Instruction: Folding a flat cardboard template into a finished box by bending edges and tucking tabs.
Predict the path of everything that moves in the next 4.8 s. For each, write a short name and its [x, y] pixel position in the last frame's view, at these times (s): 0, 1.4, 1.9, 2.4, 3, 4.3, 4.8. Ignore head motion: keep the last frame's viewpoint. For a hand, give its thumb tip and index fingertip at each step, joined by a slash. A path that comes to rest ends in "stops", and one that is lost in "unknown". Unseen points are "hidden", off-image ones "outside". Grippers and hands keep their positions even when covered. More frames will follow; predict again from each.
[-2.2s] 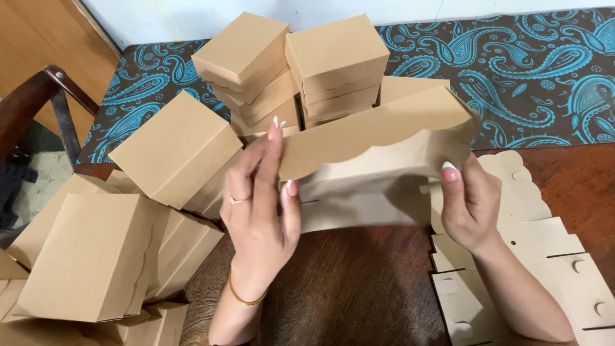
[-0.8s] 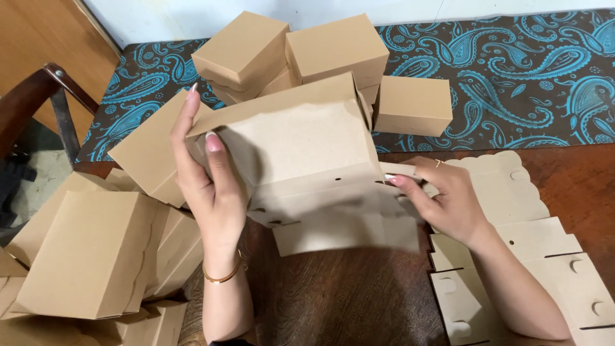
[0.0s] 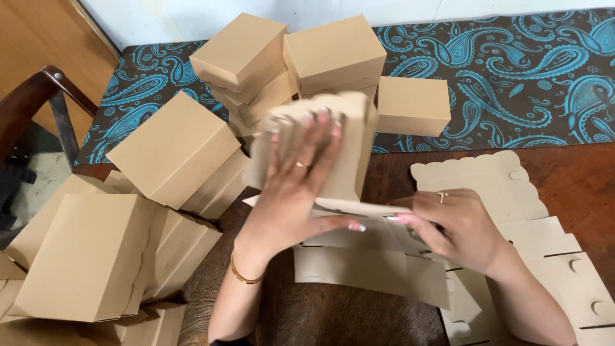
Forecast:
scalloped cardboard box template: [341, 207] [360, 178] [371, 174] [372, 186] [371, 190] [361, 176] [361, 176]
left hand: [361, 228]/[338, 131] [307, 158]/[310, 133] [314, 159]/[313, 125] [317, 165]/[326, 138] [314, 162]/[326, 134] [360, 188]/[355, 181] [353, 182]/[349, 158]
right hand: [407, 215]/[391, 205] [441, 168]/[469, 198] [459, 165]/[459, 177] [461, 172]/[464, 194] [463, 175]/[456, 192] [402, 199]/[392, 173] [414, 177]/[414, 174]

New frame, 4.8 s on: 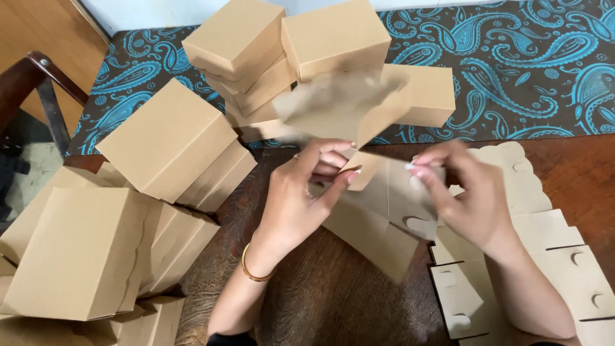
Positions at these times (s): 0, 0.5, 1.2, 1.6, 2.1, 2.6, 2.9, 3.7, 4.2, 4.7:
scalloped cardboard box template: [363, 168] [344, 151] [346, 159] [348, 158] [340, 155] [345, 156] [343, 151] [344, 154] [405, 146] [415, 150]
left hand: [355, 174]/[351, 149] [379, 181]/[375, 160] [377, 181]/[377, 156] [374, 181]/[378, 156] [380, 179]/[381, 155] [378, 179]/[387, 155] [364, 181]/[385, 157] [394, 185]/[388, 140] [331, 163]/[330, 132] [338, 160]/[339, 166]
right hand: [418, 169]/[418, 166] [407, 180]/[407, 157] [400, 182]/[416, 165] [399, 181]/[409, 165] [400, 177]/[411, 153] [398, 175]/[407, 166] [404, 174]/[411, 163] [387, 151]/[385, 126] [498, 116]/[472, 115] [505, 101]/[494, 104]

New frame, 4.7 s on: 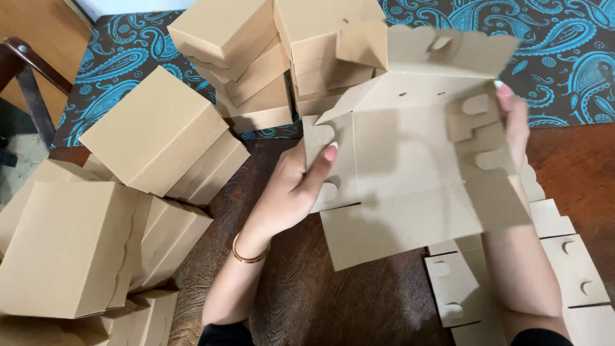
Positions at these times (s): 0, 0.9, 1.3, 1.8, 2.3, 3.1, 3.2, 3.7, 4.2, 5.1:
scalloped cardboard box template: [408, 139] [406, 151] [405, 140] [400, 143] [406, 149] [419, 161] [420, 160] [413, 164] [392, 161] [382, 171]
left hand: [330, 151]/[331, 157] [359, 172]/[366, 132] [371, 185]/[380, 141] [349, 162]/[336, 150] [375, 184]/[364, 168] [380, 185]/[371, 188] [380, 183]/[375, 186] [370, 166]/[366, 170] [370, 159]/[346, 168] [351, 155]/[338, 167]
right hand: [501, 88]/[490, 92] [458, 141]/[483, 131] [466, 130]/[448, 153] [427, 139]/[431, 144] [418, 159]/[419, 165] [424, 174]/[411, 189] [420, 168]/[407, 186] [396, 152]/[382, 161] [374, 157]/[364, 167] [355, 164]/[353, 165]

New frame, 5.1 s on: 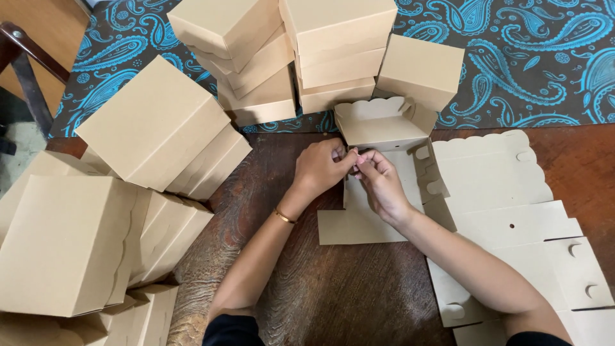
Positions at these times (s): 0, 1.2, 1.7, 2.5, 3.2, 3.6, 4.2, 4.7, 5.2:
scalloped cardboard box template: [386, 168] [371, 177] [366, 177] [366, 173] [365, 177] [364, 176] [365, 178] stops
left hand: [356, 151]/[341, 163] [370, 172]/[339, 169] [415, 245]/[400, 236] [401, 208]/[383, 229] [424, 209]/[409, 233] [419, 221]/[403, 233] [421, 223]/[401, 231] [416, 232]/[402, 225] [411, 223]/[403, 223]
right hand: [358, 161]/[357, 161] [422, 174]/[415, 178] [423, 198]/[433, 199] [419, 204]/[414, 210] [431, 212]/[425, 218] [426, 221]/[429, 230] [420, 224]/[425, 232] [417, 220]/[421, 232] [418, 211]/[422, 219]

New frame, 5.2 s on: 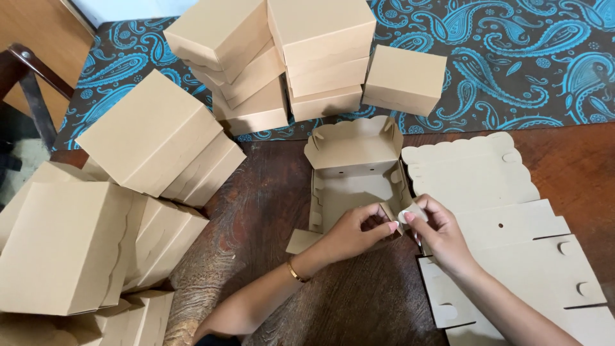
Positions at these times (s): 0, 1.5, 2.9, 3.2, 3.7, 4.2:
right hand: [406, 214]/[411, 221] [404, 227]/[414, 215] [405, 218]/[411, 230] [406, 218]/[411, 232] [410, 219]/[413, 233] [402, 224]/[413, 232]

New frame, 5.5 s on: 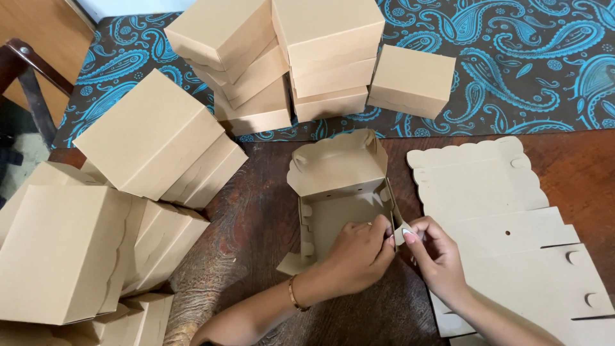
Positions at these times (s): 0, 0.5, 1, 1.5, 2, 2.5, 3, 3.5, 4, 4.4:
left hand: [392, 239]/[387, 244] [393, 236]/[389, 240] [394, 247]/[383, 243] [390, 242]/[382, 232] [393, 243]/[389, 229] [310, 249]/[269, 207] [332, 264]/[306, 231] [339, 273]/[323, 236] [337, 265]/[298, 221] [336, 265]/[299, 221]
right hand: [408, 234]/[405, 241] [410, 231]/[407, 240] [399, 240]/[401, 246] [400, 235]/[400, 237] [394, 234]/[402, 234] [393, 234]/[403, 234] [392, 231]/[400, 234] [391, 234]/[397, 236] [393, 233]/[397, 231] [393, 231]/[396, 230]

